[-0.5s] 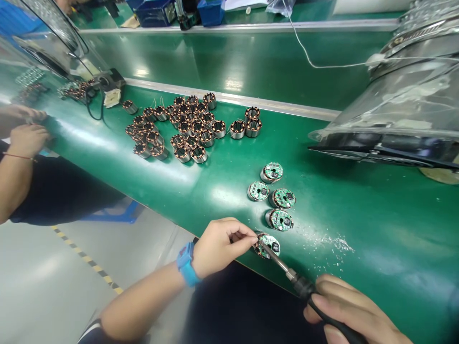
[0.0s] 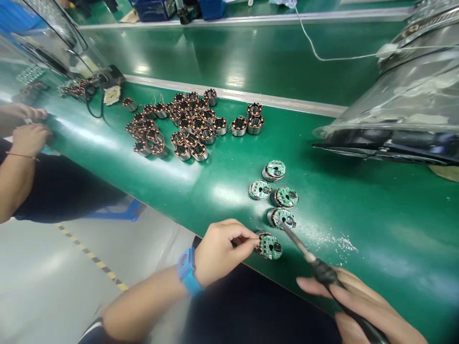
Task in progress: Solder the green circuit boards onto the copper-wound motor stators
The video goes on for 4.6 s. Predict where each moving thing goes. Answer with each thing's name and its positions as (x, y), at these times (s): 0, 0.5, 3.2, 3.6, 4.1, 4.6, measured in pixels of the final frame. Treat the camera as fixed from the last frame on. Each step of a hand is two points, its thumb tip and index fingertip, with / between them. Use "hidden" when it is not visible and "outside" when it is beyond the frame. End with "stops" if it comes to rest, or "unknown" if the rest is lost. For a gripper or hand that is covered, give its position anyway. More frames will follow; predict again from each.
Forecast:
black-handled soldering iron: hidden (314, 251) (364, 302) (321, 243) (335, 249) (316, 248)
round green circuit board: (270, 247) (280, 249) (295, 244) (296, 248) (298, 253) (289, 251)
copper-wound motor stator: (265, 249) (275, 253) (290, 253) (282, 248) (284, 245) (285, 252)
left hand: (256, 241)/(262, 244) (269, 239)/(275, 237) (275, 247)/(283, 252) (275, 252)/(279, 239) (278, 257)/(290, 247) (270, 256)/(265, 221)

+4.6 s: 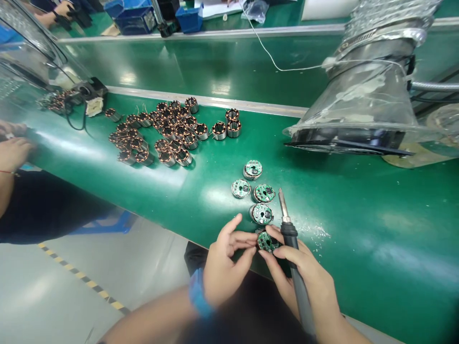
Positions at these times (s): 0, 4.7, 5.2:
black-handled soldering iron: (290, 236) outside outside

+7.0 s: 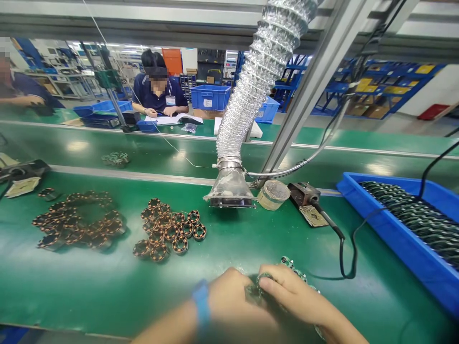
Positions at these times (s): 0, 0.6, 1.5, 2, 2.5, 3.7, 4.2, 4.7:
panel of green circuit boards: (258, 290) (235, 268) hidden hidden hidden hidden hidden hidden
panel of green circuit boards: (303, 281) (303, 281) (302, 295) (256, 254) (251, 245) (268, 245) hidden hidden
left hand: (277, 322)/(261, 320) (229, 243)/(232, 227) (235, 230)/(234, 234) (265, 262)/(265, 268) (264, 256)/(262, 257) (265, 268)/(253, 243) unknown
right hand: (256, 278)/(265, 296) (236, 266)/(233, 266) (286, 287)/(294, 268) (270, 249)/(265, 259) unknown

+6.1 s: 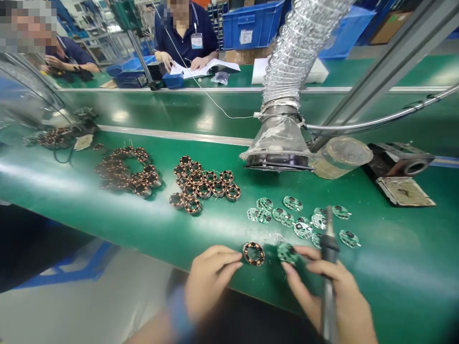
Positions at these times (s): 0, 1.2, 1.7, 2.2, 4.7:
black-handled soldering iron: (329, 252) hidden hidden hidden (282, 255)
round green circuit board: (288, 253) (254, 252) (255, 252) stops
left hand: (238, 264)/(245, 259) (241, 251)/(243, 256) (240, 253)/(243, 256) (240, 253)/(241, 256) (250, 257)/(248, 260)

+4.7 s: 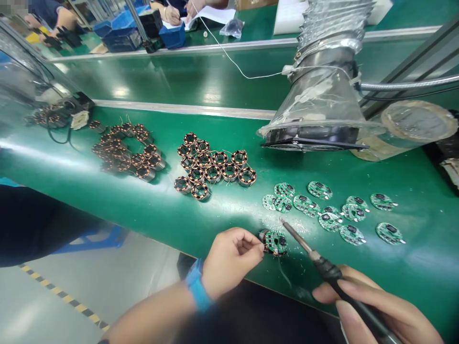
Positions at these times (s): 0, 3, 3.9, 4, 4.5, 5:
black-handled soldering iron: (328, 271) (338, 276) (302, 243) (296, 242) (296, 200) (298, 196)
copper-wound motor stator: (271, 245) (278, 247) (278, 244) (273, 246) (250, 218) (250, 218)
round green circuit board: (275, 242) (282, 241) (281, 248) (276, 245) (250, 213) (250, 213)
copper-wound motor stator: (201, 191) (201, 191) (201, 191) (201, 191) (200, 192) (248, 257)
left hand: (266, 249)/(263, 252) (267, 240)/(273, 241) (270, 253)/(273, 242) (268, 263)/(271, 231) (208, 207)/(205, 193) (241, 268)/(249, 257)
right hand: (335, 299)/(334, 281) (330, 296)/(325, 280) (283, 262)/(290, 268) (280, 262)/(281, 266) (286, 215)/(283, 213) (290, 212)/(288, 209)

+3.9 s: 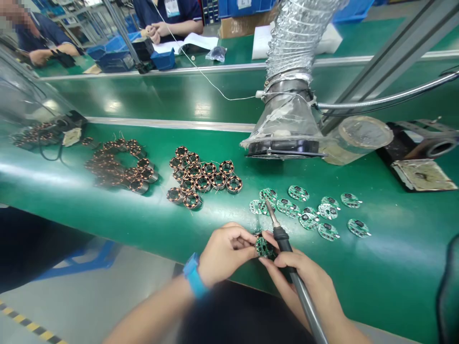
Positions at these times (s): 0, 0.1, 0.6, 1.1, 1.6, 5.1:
black-handled soldering iron: (283, 242) (278, 242) (277, 203) (278, 199) (287, 197) (305, 273)
copper-wound motor stator: (263, 245) (259, 247) (237, 223) stops
round green circuit board: (265, 248) (261, 246) (237, 219) stops
copper-wound motor stator: (191, 201) (191, 201) (191, 201) (237, 261) (256, 255) (253, 252)
round green circuit board: (268, 206) (268, 206) (268, 206) (268, 206) (272, 210) (256, 251)
left hand: (257, 255)/(259, 244) (256, 264)/(257, 234) (199, 215)/(195, 202) (232, 272)/(238, 261) (228, 248)/(236, 244) (247, 250)/(242, 255)
right hand: (268, 261)/(274, 266) (266, 262)/(266, 265) (270, 218)/(266, 216) (273, 215)/(271, 212) (272, 215)/(277, 210) (314, 293)/(310, 286)

